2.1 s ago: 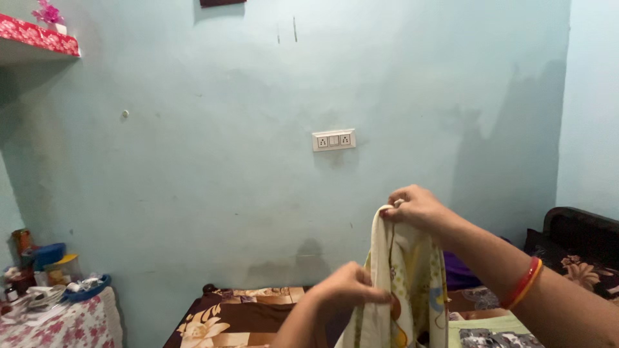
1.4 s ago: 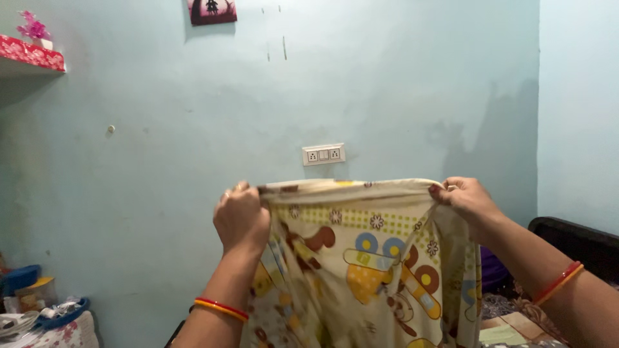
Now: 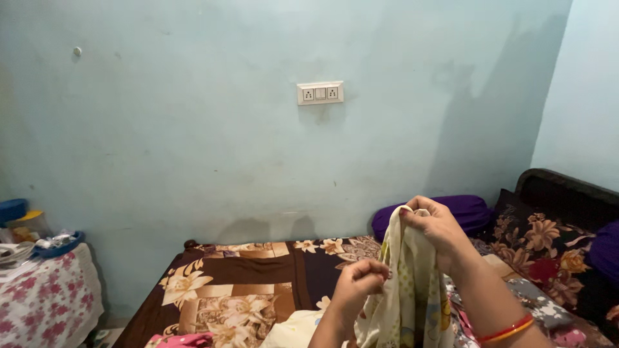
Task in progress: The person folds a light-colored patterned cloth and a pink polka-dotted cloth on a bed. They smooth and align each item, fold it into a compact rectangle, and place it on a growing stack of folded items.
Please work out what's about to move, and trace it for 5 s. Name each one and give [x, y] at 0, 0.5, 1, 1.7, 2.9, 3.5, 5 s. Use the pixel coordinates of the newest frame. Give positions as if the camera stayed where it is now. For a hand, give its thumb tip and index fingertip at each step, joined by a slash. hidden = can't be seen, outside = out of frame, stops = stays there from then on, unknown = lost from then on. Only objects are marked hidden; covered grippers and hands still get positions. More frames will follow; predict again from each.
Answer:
cream cartoon-print cloth: [408, 290] [415, 276] [407, 268] [420, 261] [400, 266] [381, 289] [409, 265]
left hand: [381, 276]/[386, 271] [389, 272]/[382, 267] [349, 257]/[343, 254] [389, 270]/[375, 277] [313, 247]/[311, 240] [369, 245]/[367, 243] [346, 266]/[328, 245]
right hand: [401, 209]/[402, 215] [400, 197]/[405, 204] [417, 186]/[421, 194] [411, 177]/[416, 185] [453, 184]/[453, 191] [363, 253]/[365, 254] [396, 194]/[399, 208]

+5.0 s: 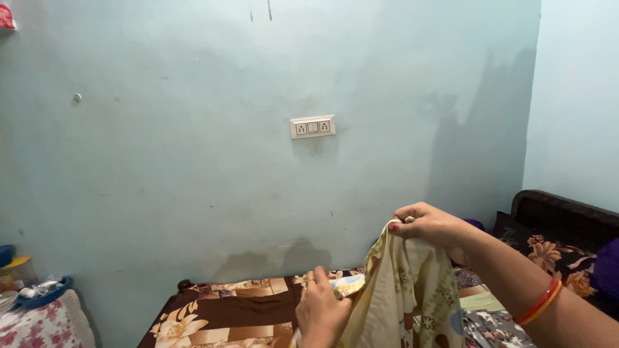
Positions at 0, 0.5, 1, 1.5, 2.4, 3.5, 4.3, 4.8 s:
cream cartoon-print cloth: [404, 295] [410, 294] [410, 292] [412, 288] [401, 292] [402, 291] [358, 286] [370, 288]
left hand: [342, 298]/[323, 277] [361, 292]/[369, 292] [383, 299]/[367, 295] [369, 310]/[361, 297] [340, 287]/[334, 291] [381, 329]/[357, 330] [267, 235]/[263, 238] [306, 235]/[298, 231]
right hand: [386, 223]/[390, 237] [387, 222]/[390, 236] [391, 215]/[396, 230] [394, 209]/[399, 220] [391, 210]/[394, 223] [384, 210]/[388, 223] [407, 207]/[411, 221] [425, 211]/[429, 221]

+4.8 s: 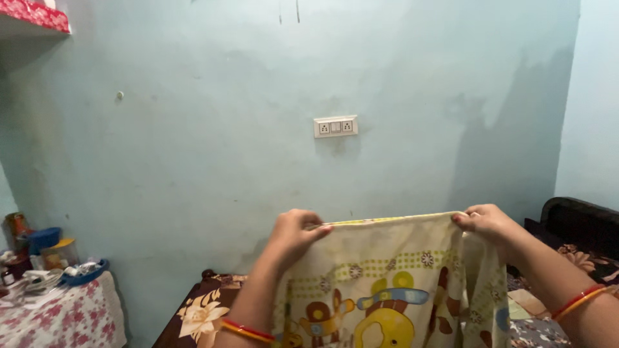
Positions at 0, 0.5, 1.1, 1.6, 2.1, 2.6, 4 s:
cream cartoon-print cloth: [392, 285] [407, 332] [401, 339] [405, 335] [406, 324] [404, 319] [393, 283]
left hand: [332, 229]/[325, 226] [410, 269]/[402, 261] [355, 309]/[340, 291] [319, 304]/[323, 296] [312, 280]/[315, 275] [332, 275]/[329, 271] [295, 188]/[292, 189]
right hand: [451, 215]/[455, 226] [397, 268]/[398, 282] [428, 272]/[432, 287] [442, 274]/[445, 288] [446, 271]/[452, 286] [457, 266]/[461, 279] [453, 222]/[453, 243]

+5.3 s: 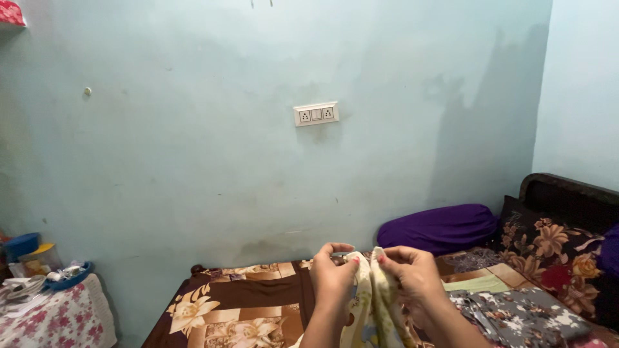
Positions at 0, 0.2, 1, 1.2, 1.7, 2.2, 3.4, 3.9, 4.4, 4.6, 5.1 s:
cream cartoon-print cloth: [372, 304] [367, 306] [369, 318] [369, 320] [370, 316] [370, 283] [341, 265] [338, 257] [291, 247] [288, 251] [332, 226]
left hand: [357, 261]/[351, 250] [350, 259]/[346, 250] [325, 254]/[322, 247] [323, 254]/[321, 247] [327, 247]/[327, 238] [351, 223]/[341, 213] [339, 182]/[336, 164] [280, 157]/[283, 149] [228, 104]/[247, 93] [197, 112]/[211, 112] [177, 145]/[193, 150]
right hand: [379, 259]/[375, 258] [369, 268]/[364, 259] [375, 264]/[372, 261] [381, 270]/[376, 261] [386, 260]/[384, 258] [375, 219]/[386, 209] [354, 241]/[348, 230] [381, 217]/[380, 215] [350, 309]/[338, 294] [374, 240]/[370, 233] [409, 170]/[402, 161]

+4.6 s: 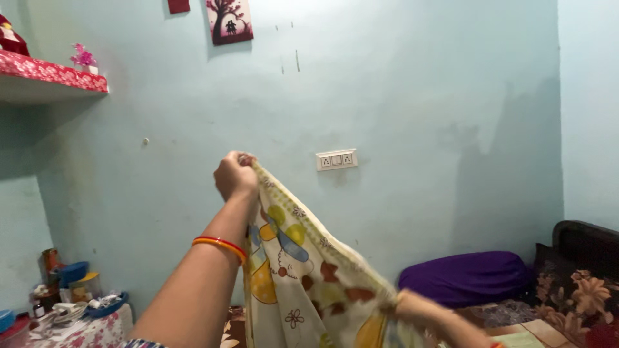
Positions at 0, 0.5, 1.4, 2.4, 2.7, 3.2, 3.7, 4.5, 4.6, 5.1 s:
cream cartoon-print cloth: [309, 280] [350, 261] [366, 296] [330, 231] [321, 240] [339, 248] [357, 286] [358, 312] [360, 313] [371, 310]
left hand: [241, 160]/[252, 160] [221, 186]/[234, 190] [251, 215]/[251, 215] [239, 144]/[241, 133] [222, 131]/[249, 139] [235, 142]/[259, 158] [255, 207]/[259, 205] [328, 261]/[331, 256] [326, 262]/[329, 255] [323, 259]/[325, 251]
right hand: [389, 275]/[385, 269] [420, 211]/[413, 202] [447, 255]/[439, 248] [368, 168]/[375, 127] [377, 135]/[366, 132] [395, 146]/[389, 132] [422, 215]/[414, 215] [356, 273]/[349, 252] [369, 282]/[360, 259] [414, 277]/[405, 261]

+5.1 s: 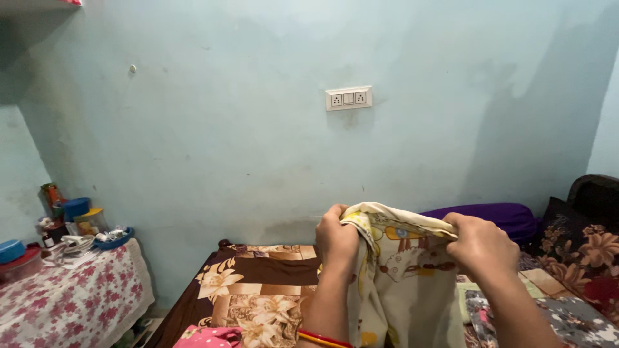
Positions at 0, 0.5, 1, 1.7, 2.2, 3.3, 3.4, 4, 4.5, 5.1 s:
cream cartoon-print cloth: [401, 278] [408, 269] [402, 269] [399, 269] [403, 274] [349, 191] [346, 206] [390, 228] [412, 247] [404, 261]
left hand: [349, 219]/[350, 210] [347, 224]/[352, 212] [340, 216]/[343, 209] [350, 220]/[351, 214] [283, 213]/[286, 206] [267, 110]/[264, 105] [230, 112]/[240, 111] [264, 113]/[265, 121] [341, 167]/[352, 167] [378, 246]/[376, 243]
right hand: [456, 245]/[445, 226] [462, 208]/[468, 192] [434, 225]/[430, 223] [422, 246]/[420, 222] [499, 226]/[495, 224] [484, 121]/[481, 110] [510, 117]/[498, 107] [485, 104]/[479, 104] [424, 186]/[424, 182] [426, 236]/[431, 216]

